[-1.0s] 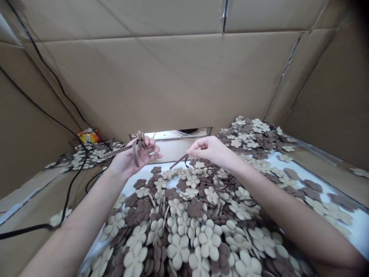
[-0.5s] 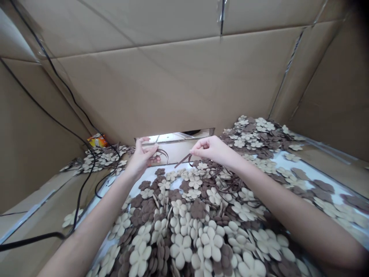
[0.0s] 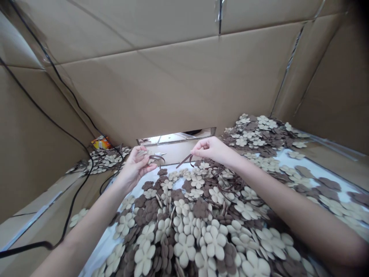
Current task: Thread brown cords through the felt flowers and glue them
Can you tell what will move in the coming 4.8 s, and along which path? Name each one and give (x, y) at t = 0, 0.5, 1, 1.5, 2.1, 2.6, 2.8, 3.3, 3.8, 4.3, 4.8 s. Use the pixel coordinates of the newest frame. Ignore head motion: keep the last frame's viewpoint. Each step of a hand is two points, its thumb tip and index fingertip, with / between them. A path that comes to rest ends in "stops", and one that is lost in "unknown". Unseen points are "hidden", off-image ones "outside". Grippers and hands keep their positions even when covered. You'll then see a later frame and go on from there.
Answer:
brown cord: (158, 159) (159, 169) (164, 171) (163, 176) (164, 177) (166, 178) (165, 178) (165, 177) (166, 176) (160, 175) (157, 177)
left hand: (153, 157)/(146, 151) (151, 163)/(151, 166) (159, 168)/(157, 170) (159, 171)/(168, 176) (163, 175)/(170, 177) (166, 175)/(171, 179) (164, 173)/(171, 178) (165, 174)/(170, 179) (165, 174)/(169, 178) (158, 174)/(158, 178) (156, 175)/(156, 180)
right hand: (190, 153)/(196, 156) (188, 154)/(195, 158) (183, 163)/(186, 165) (161, 175)/(166, 177) (166, 172)/(167, 176) (165, 171)/(167, 175) (164, 171)/(168, 176) (166, 172)/(169, 175) (164, 171)/(168, 175) (172, 161)/(172, 167) (175, 175)/(177, 174)

